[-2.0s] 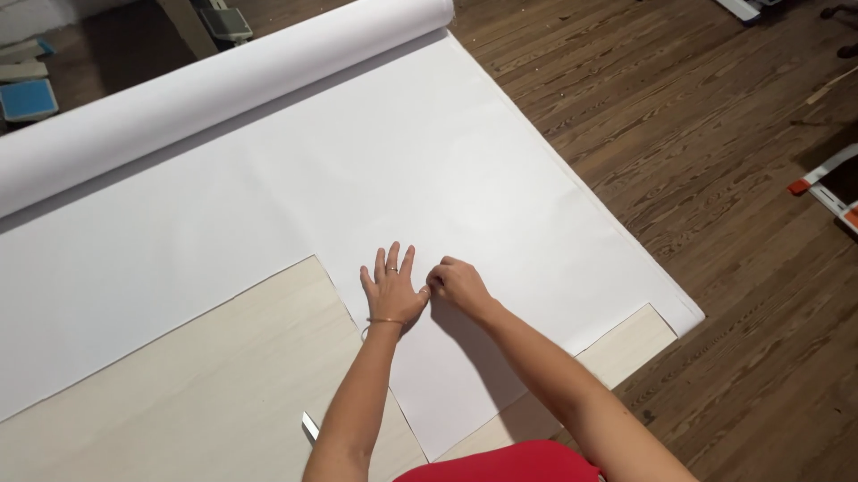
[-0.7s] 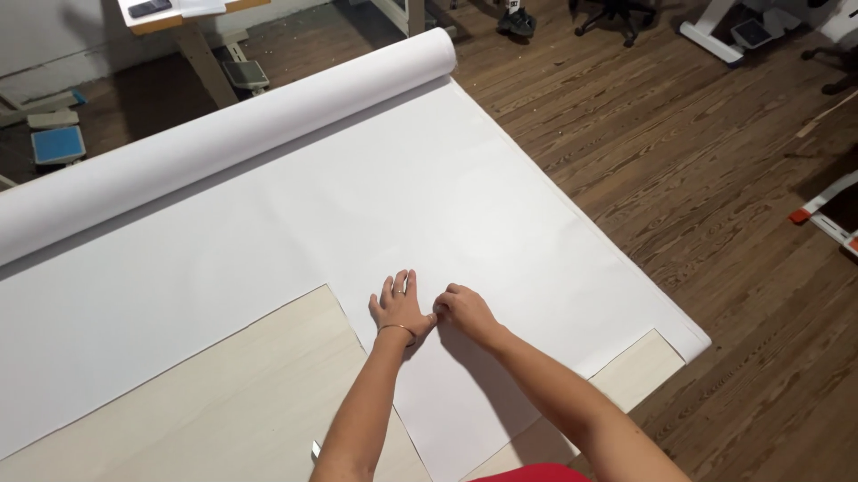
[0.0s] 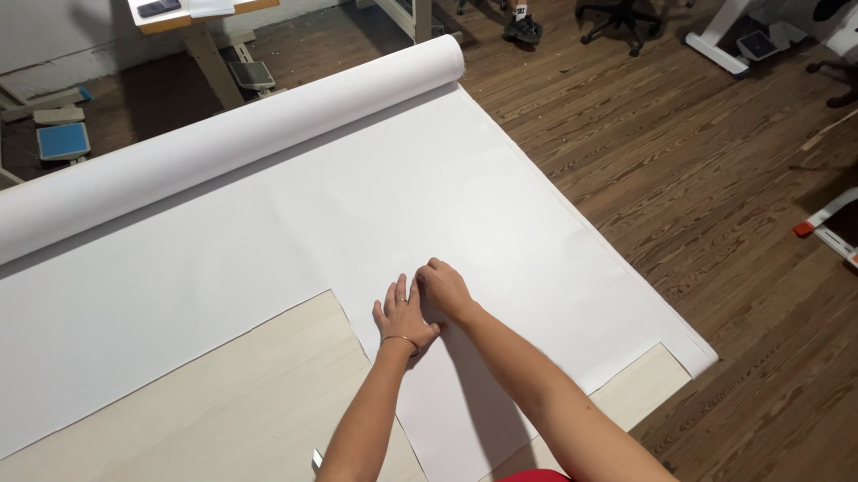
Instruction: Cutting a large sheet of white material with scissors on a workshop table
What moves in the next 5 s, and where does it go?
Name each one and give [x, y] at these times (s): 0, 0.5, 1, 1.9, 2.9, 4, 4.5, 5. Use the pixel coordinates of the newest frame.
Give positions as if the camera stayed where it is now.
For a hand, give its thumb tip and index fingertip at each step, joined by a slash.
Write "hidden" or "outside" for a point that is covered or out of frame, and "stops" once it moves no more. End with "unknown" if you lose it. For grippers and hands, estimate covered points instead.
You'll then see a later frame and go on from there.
left hand: [437, 329]/[416, 283] [420, 307]/[412, 276] [424, 315]/[409, 274] [422, 315]/[404, 275] [425, 315]/[407, 284] [417, 316]/[400, 269] [425, 304]/[404, 269] [423, 307]/[402, 271]
right hand: [424, 278]/[423, 281] [426, 282]/[424, 284] [433, 304]/[433, 300] [420, 281]/[421, 281] [410, 261]/[409, 264] [414, 268]/[413, 271] [430, 292]/[424, 287] [425, 283]/[422, 279]

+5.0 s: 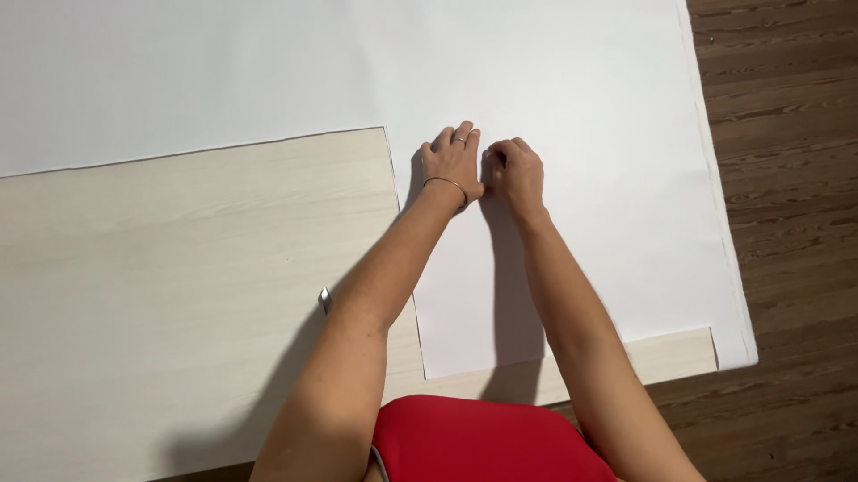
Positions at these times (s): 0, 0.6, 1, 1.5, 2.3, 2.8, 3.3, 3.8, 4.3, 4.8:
small white chalk piece: hidden hidden hidden [483, 114] [491, 111] [472, 110] [494, 107] [447, 116] [444, 114] [464, 110]
right hand: [493, 155]/[492, 149] [492, 109]/[487, 107] [497, 142]/[493, 140] [491, 113]/[488, 110] [492, 110]/[492, 106] [475, 113]/[475, 110] [495, 109]/[495, 106] [453, 112]/[451, 115] [449, 111]/[446, 113] [468, 104]/[468, 109]

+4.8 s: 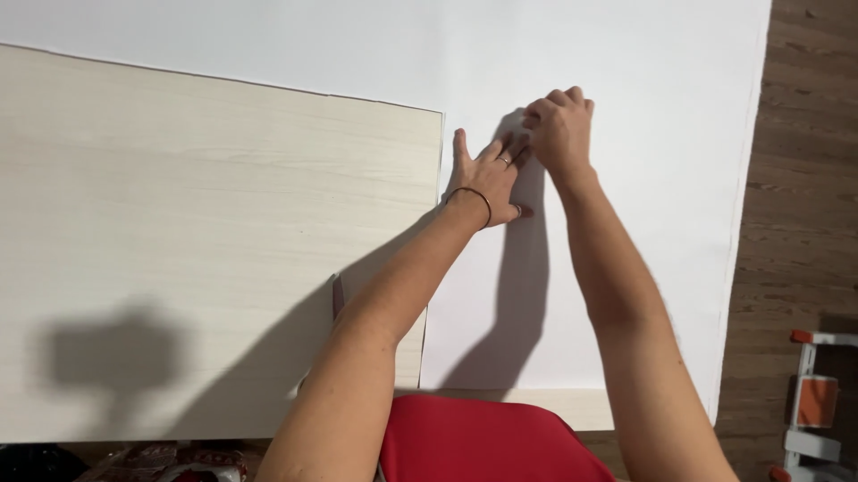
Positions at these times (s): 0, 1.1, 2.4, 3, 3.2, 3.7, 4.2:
small white chalk piece: [524, 118] [494, 117] [484, 111] [455, 92] [593, 134] [704, 413] [687, 455]
white rectangular pattern piece: [480, 252] [480, 252] [480, 252] [480, 252] [480, 252] [471, 232] [117, 190]
left hand: [529, 209]/[523, 154] [520, 203]/[518, 154] [522, 204]/[520, 154] [519, 204]/[517, 160] [531, 204]/[530, 142] [455, 125]/[450, 97] [5, 259]/outside
right hand: [530, 113]/[528, 117] [491, 118]/[498, 114] [484, 115]/[485, 111] [468, 96]/[463, 89] [583, 139]/[591, 139] [670, 376]/[675, 379] [657, 381]/[662, 383]

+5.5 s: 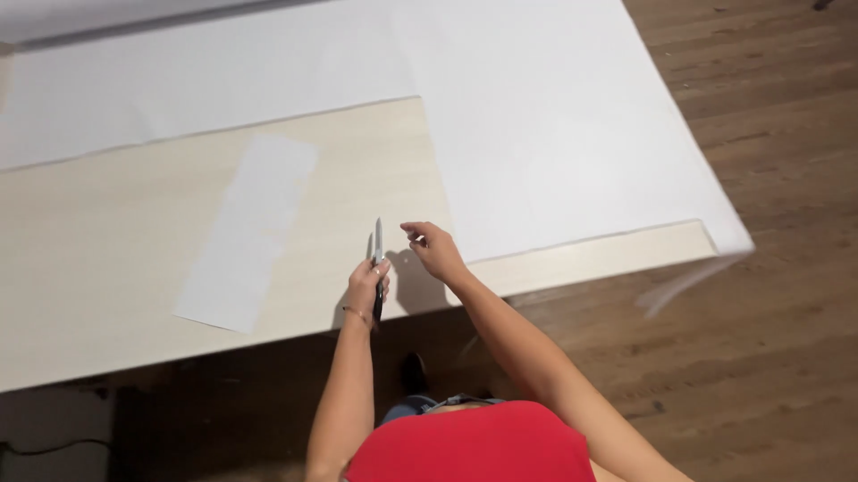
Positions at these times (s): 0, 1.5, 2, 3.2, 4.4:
black-handled metal scissors: [378, 265] [604, 303] [571, 301] [565, 295] [552, 264]
left hand: [388, 262]/[385, 266] [601, 308]/[596, 299] [523, 280]/[515, 256] [525, 288]/[513, 261] [526, 290]/[506, 260]
right hand: [412, 246]/[404, 228] [608, 339]/[610, 306] [574, 325]/[572, 303] [561, 321]/[566, 296] [546, 285]/[552, 265]

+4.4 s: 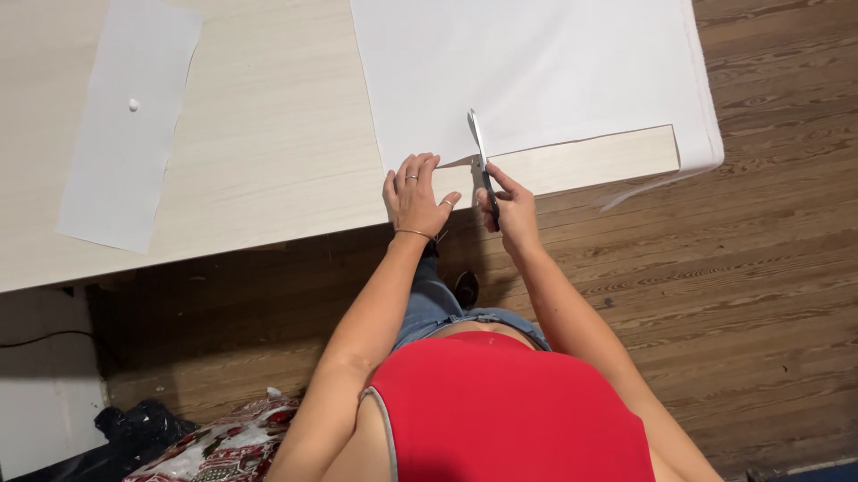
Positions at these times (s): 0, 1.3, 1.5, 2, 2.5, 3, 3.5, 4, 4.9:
black-handled metal scissors: [484, 169] [475, 133] [476, 134] [471, 118] [465, 100] [464, 75] [462, 61] [458, 50] [453, 22]
left hand: [458, 197]/[437, 161] [453, 200]/[435, 167] [452, 200]/[436, 168] [449, 201]/[434, 167] [446, 201]/[433, 168] [438, 197]/[434, 170] [431, 181]/[435, 172] [436, 136]/[407, 101] [413, 138]/[414, 127]
right hand: [476, 193]/[488, 169] [467, 152]/[479, 132] [465, 151]/[478, 131] [461, 134]/[474, 116] [457, 116]/[470, 98] [456, 95]/[468, 77] [456, 83]/[467, 66] [450, 70]/[464, 52] [443, 42]/[455, 25]

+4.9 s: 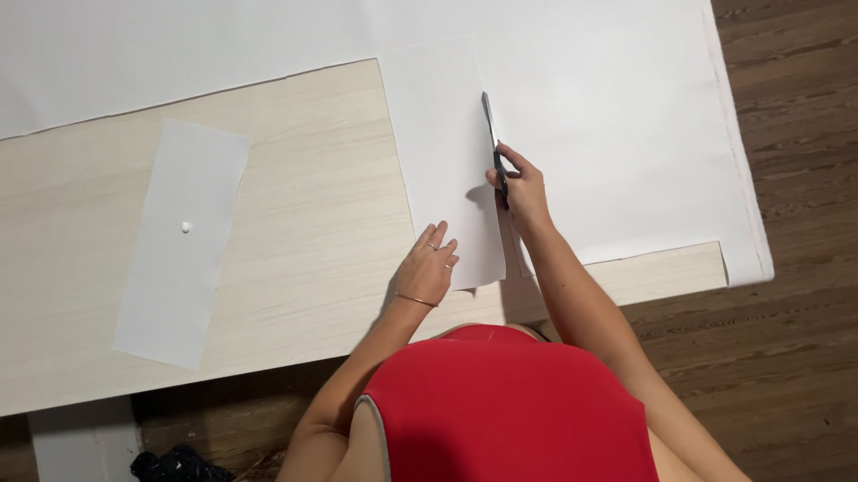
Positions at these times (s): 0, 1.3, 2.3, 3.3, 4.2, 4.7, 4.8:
black-handled metal scissors: [496, 150] [493, 127] [489, 106] [493, 107] [532, 21] stops
left hand: [455, 257]/[455, 242] [449, 206]/[439, 178] [451, 212]/[440, 179] [467, 148]/[460, 124] [515, 162]/[501, 115] stops
right hand: [486, 171]/[497, 149] [485, 144]/[496, 128] [479, 121]/[490, 105] [503, 108]/[499, 101] [572, 23]/[541, 22] stops

